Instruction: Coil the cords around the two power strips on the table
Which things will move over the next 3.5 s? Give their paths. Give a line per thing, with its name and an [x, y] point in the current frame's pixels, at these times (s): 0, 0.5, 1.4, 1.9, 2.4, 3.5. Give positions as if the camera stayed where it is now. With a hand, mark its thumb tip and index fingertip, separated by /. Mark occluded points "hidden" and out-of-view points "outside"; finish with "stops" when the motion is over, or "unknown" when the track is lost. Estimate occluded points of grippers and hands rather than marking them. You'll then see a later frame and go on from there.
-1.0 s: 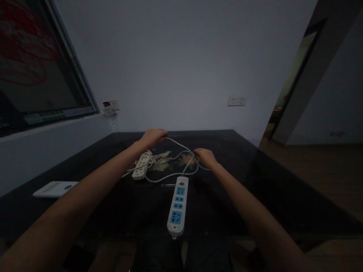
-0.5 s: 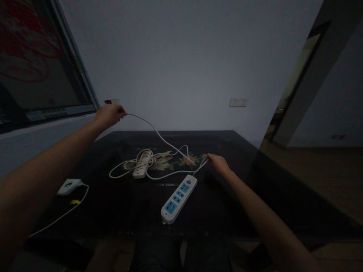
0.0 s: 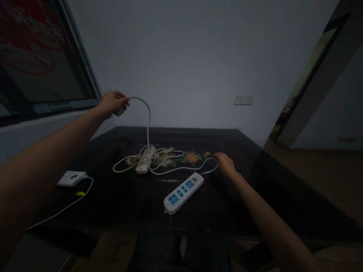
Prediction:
left hand: [129, 99]/[129, 101] [155, 48]/[160, 54] [201, 128]/[201, 130] [248, 196]/[242, 190] [199, 188]/[201, 179] [191, 193]/[190, 181]
right hand: [217, 159]/[211, 157] [181, 162]/[178, 158] [215, 152]/[216, 159] [234, 160]/[233, 160] [239, 168]/[234, 167] [212, 173]/[207, 174]

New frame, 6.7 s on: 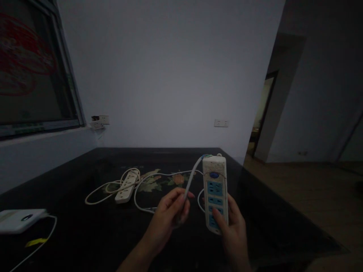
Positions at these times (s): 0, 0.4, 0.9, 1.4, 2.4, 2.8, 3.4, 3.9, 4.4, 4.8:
white power strip with blue sockets and cord: [216, 194] [196, 195] [186, 199] [169, 191] [160, 188] [163, 185] [167, 192] [160, 187] [160, 185] [159, 183]
left hand: [185, 194]/[192, 197] [190, 207]/[189, 185] [184, 206]/[180, 181] [166, 193]/[160, 175] [158, 183]/[160, 174] [166, 184]/[166, 174] [170, 192]/[167, 177] [163, 185]/[158, 174] [163, 186]/[160, 175] [160, 181]/[162, 180]
right hand: [213, 207]/[217, 193] [195, 207]/[196, 193] [187, 210]/[195, 190] [185, 223]/[178, 208] [182, 211]/[176, 209] [178, 170]/[177, 177] [178, 178]/[177, 178] [163, 199]/[166, 197] [170, 184]/[173, 188] [177, 179]/[177, 182]

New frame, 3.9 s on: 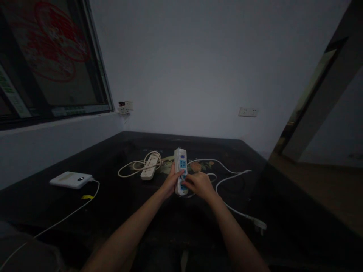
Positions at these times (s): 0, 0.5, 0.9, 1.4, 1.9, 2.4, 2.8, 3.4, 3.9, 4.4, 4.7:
white power strip with blue sockets and cord: [181, 172] [181, 170] [181, 168] [180, 166] [180, 164] [178, 164] [177, 162] [181, 163] stops
left hand: [184, 170]/[179, 160] [184, 171]/[181, 161] [181, 166]/[182, 166] [179, 166]/[182, 164] [177, 164]/[182, 163] [180, 165]/[179, 164] [179, 164]/[179, 161] [182, 166]/[183, 162] [177, 164]/[181, 163] stops
right hand: [183, 183]/[186, 181] [191, 170]/[193, 174] [199, 166]/[198, 169] [186, 175]/[188, 175] [184, 179]/[183, 177] [182, 179]/[181, 176] [187, 177]/[190, 174] [211, 161]/[213, 167] [208, 164]/[210, 169] stops

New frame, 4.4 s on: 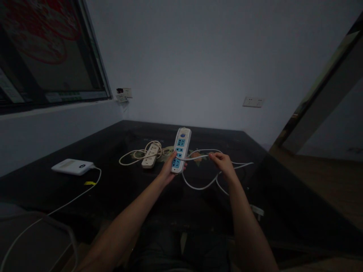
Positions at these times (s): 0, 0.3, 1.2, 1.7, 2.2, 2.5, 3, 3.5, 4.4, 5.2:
white power strip with blue sockets and cord: [181, 150] [183, 150] [202, 168] [207, 176] [197, 170] [193, 155] [188, 154] [190, 158] [189, 156] [187, 153]
left hand: [177, 152]/[183, 152] [178, 152]/[183, 152] [192, 174]/[197, 170] [195, 182]/[198, 177] [192, 177]/[192, 164] [188, 167]/[185, 162] [185, 159]/[182, 154] [188, 162]/[188, 160] [189, 166]/[190, 163] [189, 165]/[189, 162]

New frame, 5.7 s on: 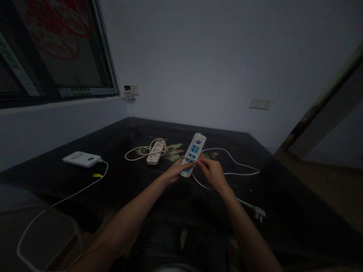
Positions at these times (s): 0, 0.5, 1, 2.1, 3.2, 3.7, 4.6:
white power strip with blue sockets and cord: [193, 155] [193, 155] [197, 159] [193, 155] [184, 147] [185, 148] [204, 191]
left hand: [195, 164]/[194, 162] [195, 164]/[194, 163] [197, 168]/[196, 165] [195, 165]/[194, 163] [179, 149]/[188, 153] [178, 150]/[191, 158] [188, 189]/[194, 200]
right hand: [197, 162]/[195, 164] [198, 163]/[196, 166] [203, 161]/[200, 163] [198, 165]/[196, 166] [209, 165]/[211, 173] [213, 165]/[215, 173] [203, 180]/[203, 181]

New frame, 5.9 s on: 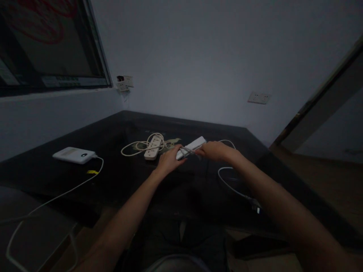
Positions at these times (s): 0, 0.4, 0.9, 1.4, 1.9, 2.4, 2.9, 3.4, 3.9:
white power strip with blue sockets and cord: [191, 148] [185, 140] [180, 134] [174, 132] [179, 136] stops
left hand: [186, 160]/[183, 146] [182, 153]/[177, 141] [179, 147]/[174, 138] [176, 143]/[170, 137] [175, 140]/[181, 142] [173, 139]/[183, 141] [170, 138]/[185, 140] [171, 139]/[186, 141] [170, 139]/[185, 146]
right hand: [195, 154]/[201, 159] [183, 164]/[185, 169] [191, 178]/[183, 185] [212, 162]/[214, 171] [219, 158]/[214, 155] [218, 169]/[210, 165] [224, 161]/[228, 171] [255, 169]/[243, 177] [235, 156]/[234, 163]

